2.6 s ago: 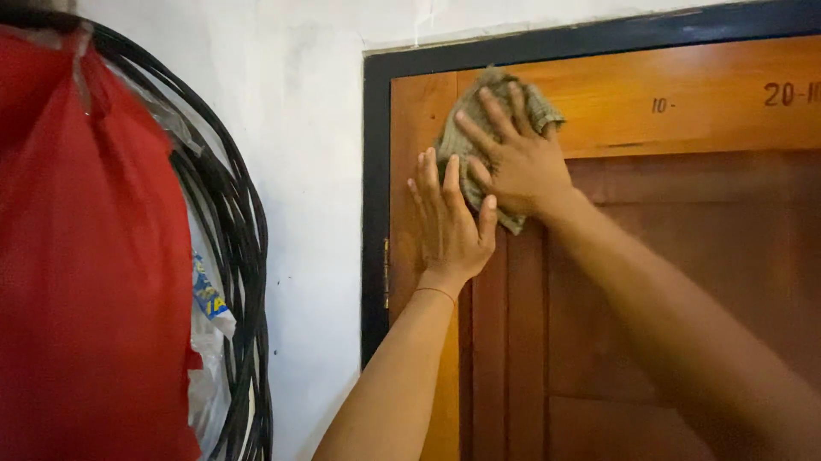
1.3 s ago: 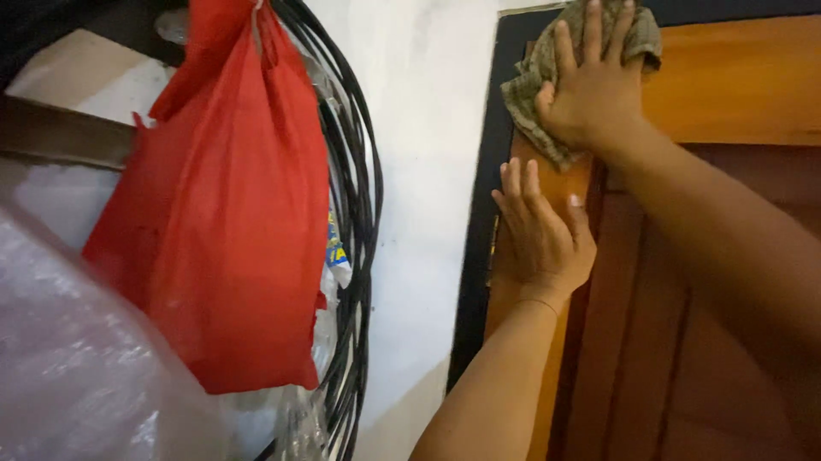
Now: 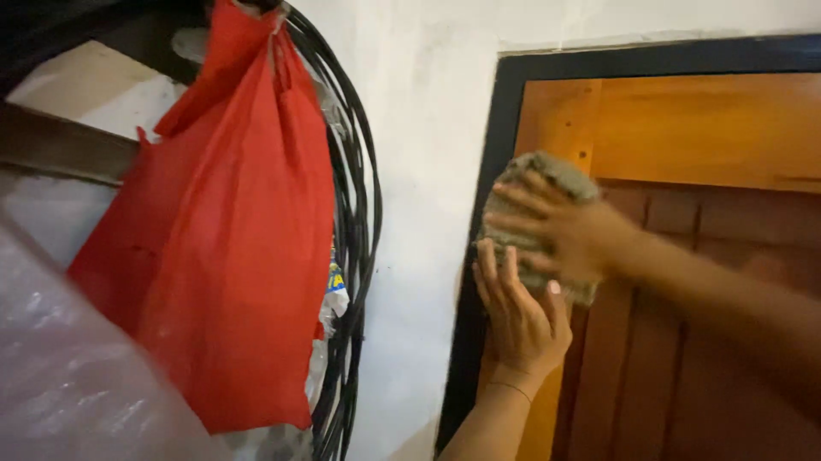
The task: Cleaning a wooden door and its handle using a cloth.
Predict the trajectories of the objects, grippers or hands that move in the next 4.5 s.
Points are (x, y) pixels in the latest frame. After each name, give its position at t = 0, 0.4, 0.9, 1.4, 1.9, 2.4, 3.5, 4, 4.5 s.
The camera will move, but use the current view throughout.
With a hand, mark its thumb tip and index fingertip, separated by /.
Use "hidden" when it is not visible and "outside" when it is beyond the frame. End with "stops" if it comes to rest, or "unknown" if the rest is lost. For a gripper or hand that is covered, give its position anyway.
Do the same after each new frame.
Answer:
gray-green cleaning cloth: (541, 223) (528, 197) (524, 209) (533, 185) (529, 212) (520, 164) (573, 117) (545, 288) (518, 365)
left hand: (551, 282)/(508, 245) (551, 282)/(507, 243) (558, 282)/(517, 243) (570, 283)/(527, 243) (571, 285)/(530, 239) (573, 283)/(528, 236) (545, 285)/(498, 243) (532, 283)/(494, 253) (520, 401)/(472, 360)
right hand: (518, 262)/(482, 218) (506, 248)/(478, 192) (507, 225)/(481, 177) (503, 211)/(489, 160) (511, 238)/(481, 197) (500, 192)/(488, 142) (543, 154)/(569, 117) (545, 352)/(516, 299) (518, 423)/(494, 359)

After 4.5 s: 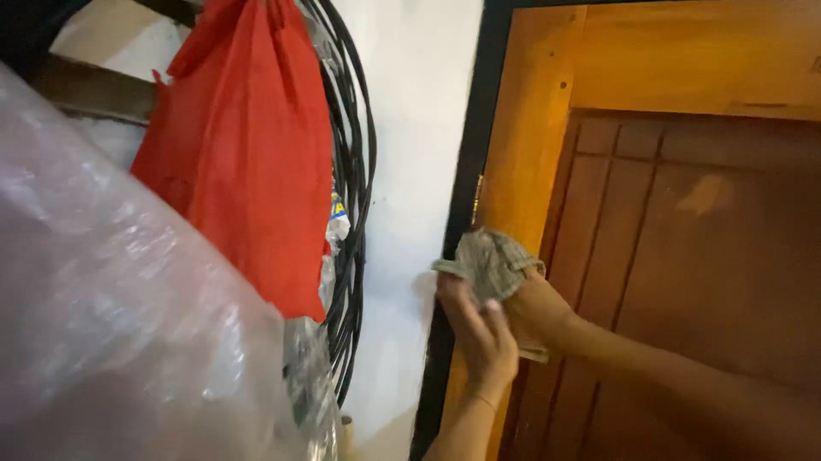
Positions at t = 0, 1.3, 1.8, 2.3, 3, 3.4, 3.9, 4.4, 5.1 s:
gray-green cleaning cloth: (494, 275) (542, 258) (559, 139) (509, 283) (531, 325) (590, 214) (611, 202) (650, 210) (745, 168)
left hand: (491, 300)/(454, 270) (559, 278)/(535, 217) (568, 159)/(572, 85) (531, 301)/(508, 254) (545, 346)/(520, 305) (606, 243)/(599, 191) (632, 224)/(621, 171) (651, 227)/(662, 174) (785, 171)/(769, 108)
right hand: (491, 320)/(474, 271) (556, 303)/(560, 256) (574, 173)/(580, 128) (513, 358)/(511, 294) (517, 373)/(534, 311) (584, 256)/(616, 199) (586, 260)/(641, 203) (619, 282)/(672, 223) (759, 261)/(818, 211)

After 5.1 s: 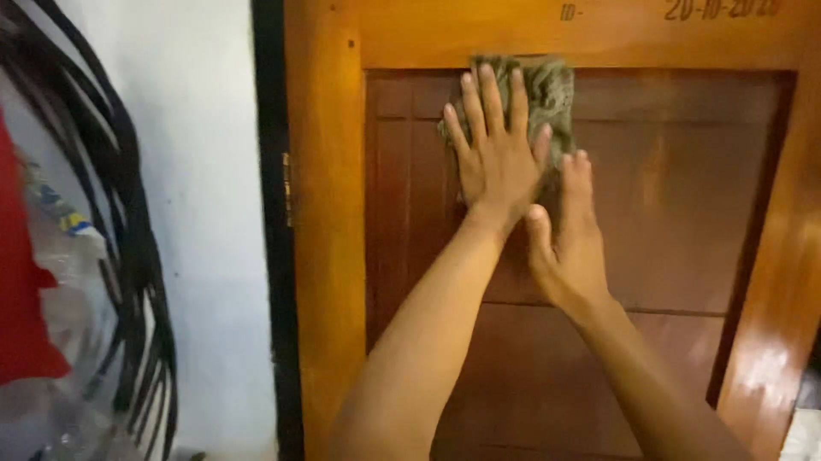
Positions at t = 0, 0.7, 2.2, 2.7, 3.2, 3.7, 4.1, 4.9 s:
gray-green cleaning cloth: (516, 122) (614, 224) (753, 135) (728, 157) (704, 216) (687, 276) (598, 323) (626, 283)
left hand: (546, 122)/(522, 62) (629, 271)/(631, 194) (766, 194)/(780, 106) (716, 209)/(739, 135) (688, 249)/(711, 193) (679, 320)/(683, 258) (544, 337)/(510, 295) (489, 402)/(446, 364)
right hand: (527, 209)/(567, 156) (616, 227)/(634, 196) (791, 154)/(800, 122) (737, 177)/(772, 135) (665, 240)/(716, 186) (656, 321)/(691, 249) (570, 358)/(560, 300) (540, 313)/(541, 264)

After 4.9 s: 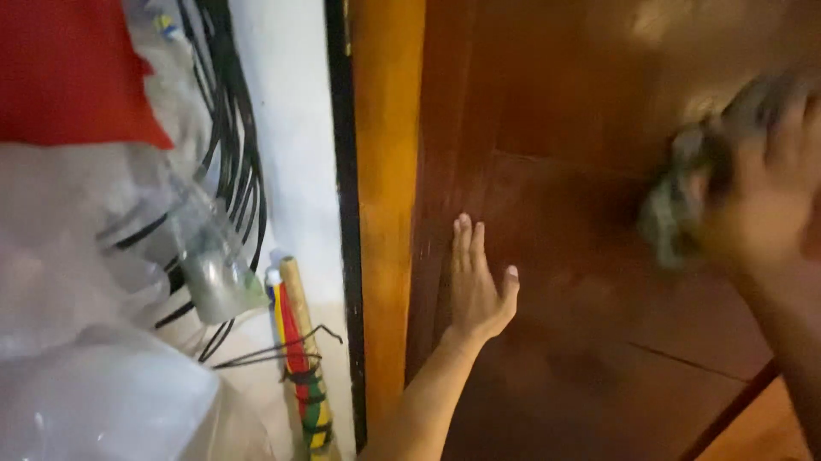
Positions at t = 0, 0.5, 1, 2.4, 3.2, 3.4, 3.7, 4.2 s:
gray-green cleaning cloth: (725, 166) (566, 258) (462, 322) (512, 196) (607, 232) (631, 265) (719, 245) (754, 281)
left hand: (506, 265)/(471, 222) (449, 268)/(414, 241) (413, 314)/(401, 297) (423, 263)/(417, 257) (505, 224)/(499, 181) (546, 221)/(551, 174) (584, 244)/(591, 194) (581, 246)/(589, 199)
right hand: (597, 192)/(614, 133) (550, 275)/(507, 235) (456, 365)/(422, 321) (474, 209)/(493, 146) (571, 219)/(630, 178) (602, 244)/(676, 231) (700, 210)/(801, 214) (722, 253)/(812, 224)

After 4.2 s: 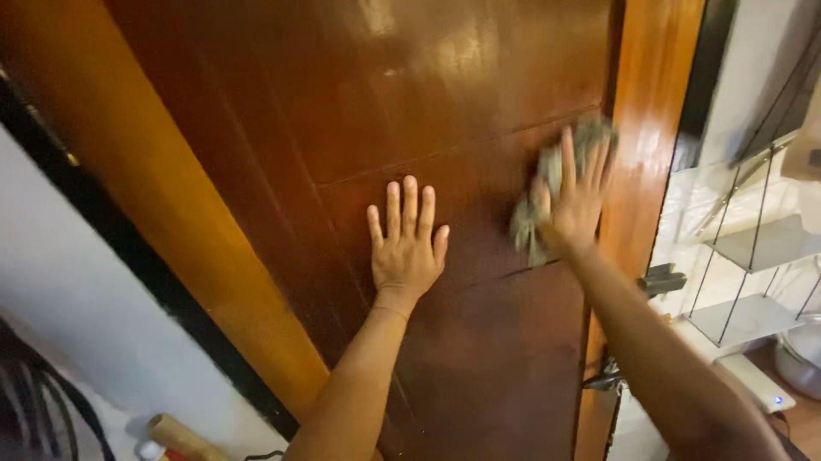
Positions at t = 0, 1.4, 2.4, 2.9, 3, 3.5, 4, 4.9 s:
gray-green cleaning cloth: (564, 187) (621, 252) (555, 323) (518, 256) (512, 329) (481, 376) (430, 322) (380, 335)
left hand: (445, 230)/(429, 189) (522, 190)/(507, 154) (507, 261)/(501, 229) (486, 330)/(463, 302) (480, 341)/(455, 308) (442, 389)/(397, 374) (412, 396)/(378, 391) (394, 439)/(364, 438)
right hand: (536, 177)/(572, 130) (587, 247)/(637, 209) (559, 350)/(519, 310) (493, 286)/(492, 238) (512, 345)/(494, 317) (476, 304)/(489, 285) (451, 361)/(420, 342) (395, 372)/(343, 339)

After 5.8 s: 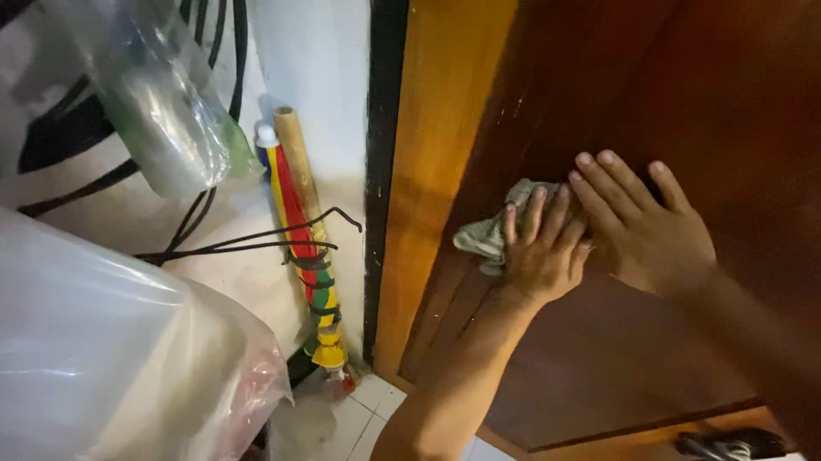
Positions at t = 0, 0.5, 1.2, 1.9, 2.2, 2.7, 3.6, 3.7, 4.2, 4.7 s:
gray-green cleaning cloth: (513, 228) (505, 225) (497, 202) (422, 275) (458, 207) (454, 149) (648, 303) (714, 226) (752, 156) (685, 272)
left hand: (587, 241)/(582, 207) (555, 224)/(519, 184) (552, 210)/(524, 163) (439, 248)/(404, 239) (484, 193)/(452, 161) (484, 134)/(444, 105) (684, 330)/(723, 301) (783, 264)/(814, 199) outside (717, 296)/(775, 279)
right hand: (591, 243)/(579, 177) (570, 266)/(585, 190) (557, 272)/(568, 184) (550, 255)/(561, 176) (553, 261)/(563, 181) (579, 238)/(577, 179) (699, 366)/(715, 350) (742, 360)/(767, 350) (785, 362)/(812, 357) (688, 373)/(759, 348)

